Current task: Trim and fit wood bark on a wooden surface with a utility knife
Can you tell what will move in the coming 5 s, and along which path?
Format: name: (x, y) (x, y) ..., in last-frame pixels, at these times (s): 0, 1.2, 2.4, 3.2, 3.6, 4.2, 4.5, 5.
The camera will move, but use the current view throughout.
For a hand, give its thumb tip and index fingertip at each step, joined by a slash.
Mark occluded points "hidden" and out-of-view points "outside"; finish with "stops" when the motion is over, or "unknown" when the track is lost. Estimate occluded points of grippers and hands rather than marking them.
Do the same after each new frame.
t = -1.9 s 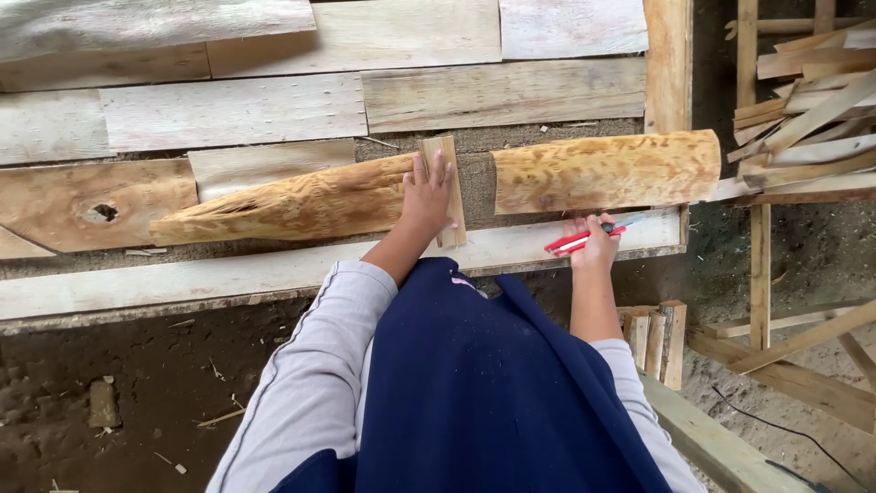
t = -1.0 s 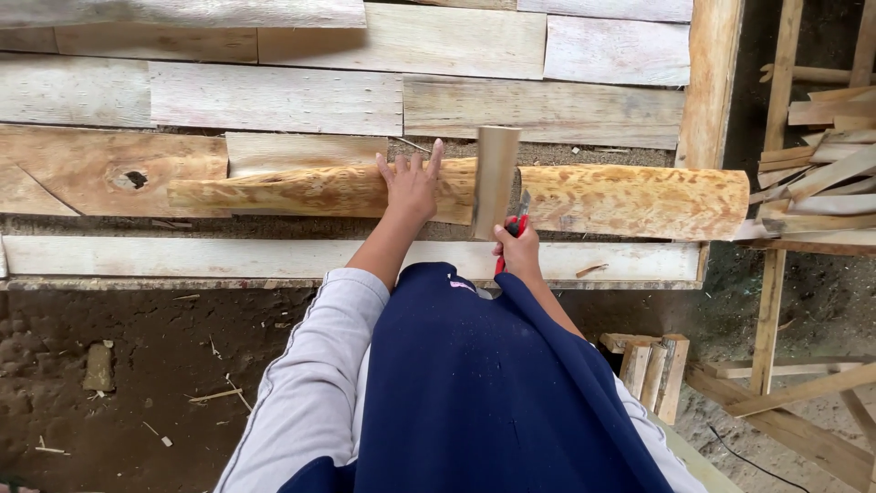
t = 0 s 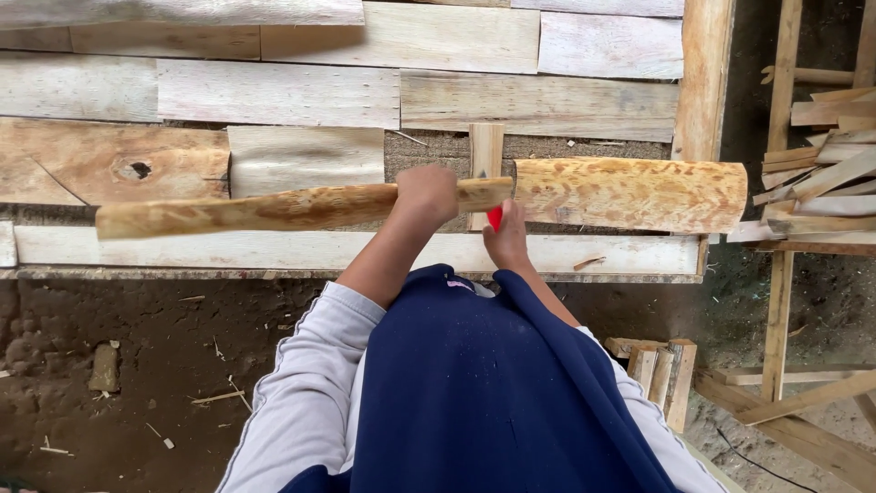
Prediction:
long curled bark strip: (308, 210) (144, 190) outside outside outside outside outside outside
red utility knife: (495, 216) (406, 253) hidden hidden hidden hidden hidden hidden
left hand: (449, 197)/(445, 198) (184, 221)/(182, 208) outside outside outside outside outside outside
right hand: (489, 226)/(499, 207) (255, 248)/(245, 282) outside outside outside outside outside outside

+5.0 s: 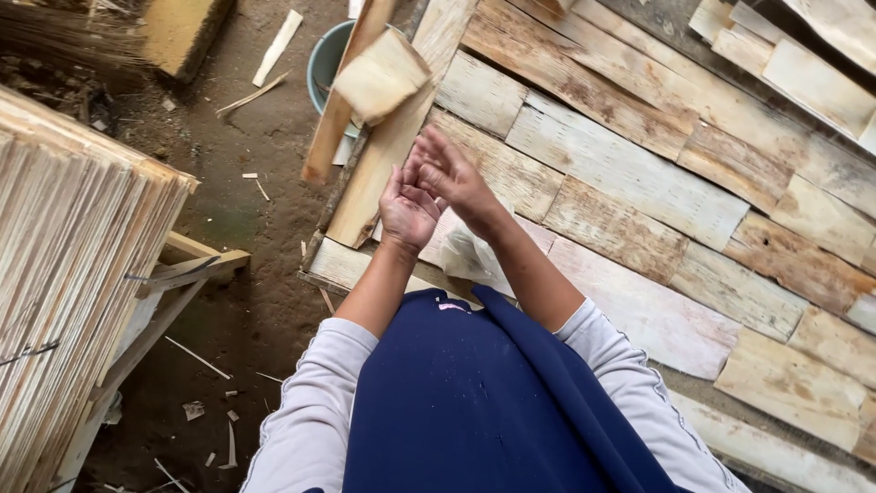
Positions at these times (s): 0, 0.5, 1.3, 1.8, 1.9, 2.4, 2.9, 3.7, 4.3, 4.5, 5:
left hand: (393, 163)/(420, 148) (536, 209)/(546, 201) (600, 344)/(635, 291) (597, 341)/(631, 287) (597, 341)/(631, 286) (594, 340)/(627, 287) (597, 342)/(630, 288) (711, 396)/(741, 348) (721, 382)/(746, 337) stops
right hand: (420, 167)/(430, 127) (576, 212)/(573, 206) (660, 340)/(688, 301) (660, 342)/(687, 300) (661, 343)/(688, 300) (661, 343)/(689, 301) (663, 342)/(691, 301) (757, 378)/(786, 353) (763, 377)/(793, 348) stops

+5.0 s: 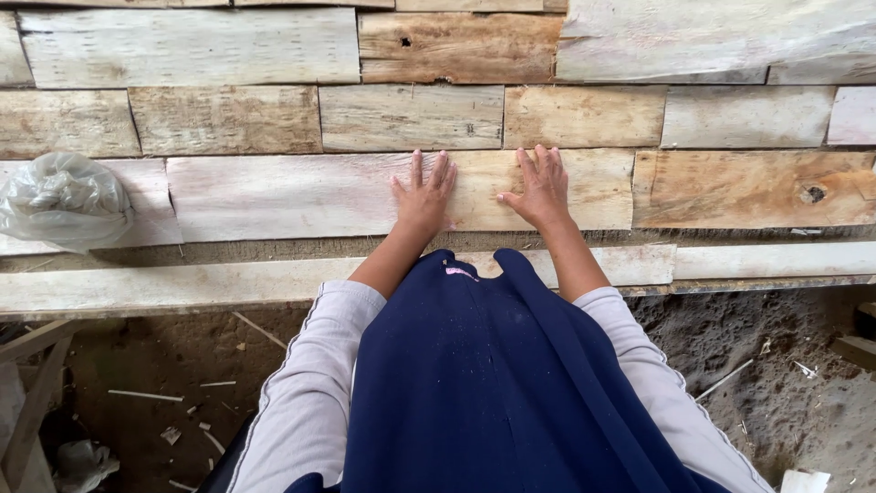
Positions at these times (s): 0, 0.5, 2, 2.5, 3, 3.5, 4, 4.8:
left hand: (451, 228)/(452, 167) (453, 229)/(455, 167) (653, 244)/(674, 196) (671, 230)/(706, 188) stops
right hand: (499, 200)/(520, 152) (501, 198)/(521, 152) (696, 199)/(729, 170) (721, 185)/(738, 154) (734, 158)/(734, 156) (739, 158)/(739, 156) (742, 156)/(743, 155) (727, 182)/(727, 177)

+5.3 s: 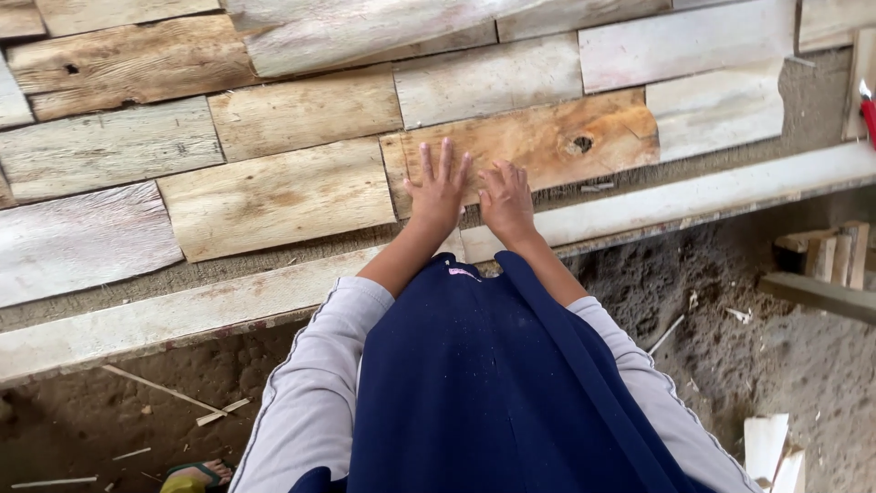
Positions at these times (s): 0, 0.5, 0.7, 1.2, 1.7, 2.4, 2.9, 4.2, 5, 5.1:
red utility knife: (869, 116) (869, 116) (869, 116) (869, 116) (869, 116) (869, 116) (869, 116) (859, 120) (731, 98) (714, 99)
left hand: (456, 209)/(465, 158) (489, 210)/(492, 163) (540, 196)/(543, 151) (656, 151)/(650, 113) (650, 149)/(640, 116) (648, 148)/(645, 111) (644, 149)/(643, 112) (811, 152)/(833, 118) (697, 148)/(673, 97) (694, 152)/(669, 98)
right hand: (483, 193)/(481, 176) (527, 209)/(530, 202) (583, 187)/(590, 180) (676, 165)/(686, 117) (682, 156)/(691, 109) (673, 136)/(684, 81) (675, 133)/(686, 81) (833, 130)/(860, 111) (727, 106)/(723, 103) (710, 107)/(708, 104)

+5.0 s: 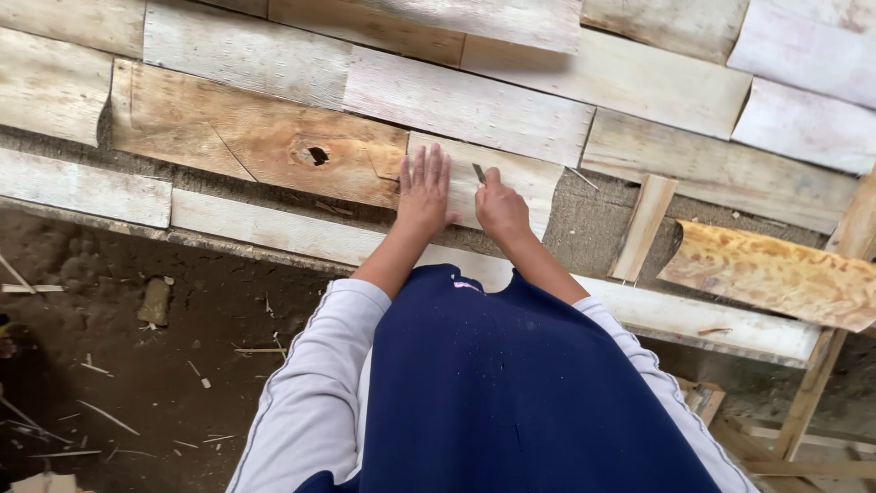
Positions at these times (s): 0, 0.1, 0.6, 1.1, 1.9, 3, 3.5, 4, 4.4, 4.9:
red utility knife: (485, 181) (472, 175) (458, 160) (464, 187) (467, 193) (506, 236) (499, 169) (510, 188) (527, 224) (555, 235)
left hand: (460, 219)/(447, 158) (459, 222)/(447, 159) (464, 217)/(450, 159) (452, 213)/(447, 155) (462, 219)/(447, 158) (459, 216)/(463, 157) (490, 203)/(467, 155) (495, 203)/(489, 155) stops
right hand: (482, 187)/(486, 185) (471, 183)/(477, 181) (463, 173)/(469, 172) (473, 206)/(476, 206) (477, 217)/(479, 213) (500, 246)/(509, 248) (503, 183)/(507, 181) (515, 202)/(515, 205) (534, 245)/(529, 246) (544, 243)/(549, 245)

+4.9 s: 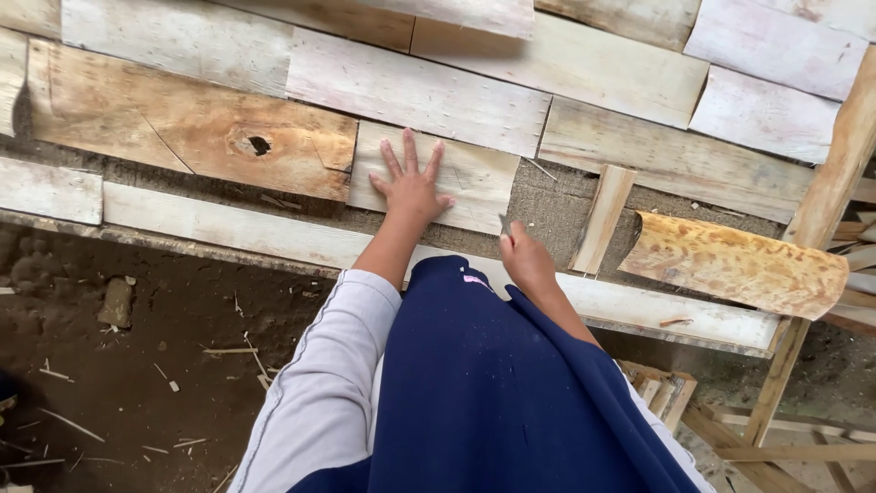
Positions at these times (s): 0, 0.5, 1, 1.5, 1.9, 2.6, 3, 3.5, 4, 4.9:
red utility knife: (506, 230) (503, 196) (483, 190) (530, 219) (570, 218) (576, 209) (568, 263) (607, 285) (590, 261) (727, 299)
small flat wooden block: (602, 219) (602, 219) (602, 219) (602, 219) (602, 219) (602, 219) (602, 219) (604, 219) (615, 225) (752, 241)
thin wood sliver: (541, 168) (541, 168) (541, 168) (541, 168) (541, 168) (541, 168) (545, 240) hidden hidden hidden
left hand: (450, 200)/(440, 146) (442, 188)/(431, 144) (461, 197)/(451, 157) (489, 210)/(484, 166) (509, 220)/(509, 181) (484, 185)/(485, 145) (517, 188)/(542, 157) (579, 224)/(577, 203) (586, 220)/(572, 210) (668, 246)/(649, 227)
right hand: (498, 238)/(505, 240) (493, 208)/(501, 184) (471, 209)/(479, 171) (516, 220)/(526, 200) (541, 191)/(548, 180) (545, 196)/(552, 190) (554, 275)/(559, 278) (583, 257)/(604, 247) (584, 264)/(599, 246) (732, 261)/(738, 258)

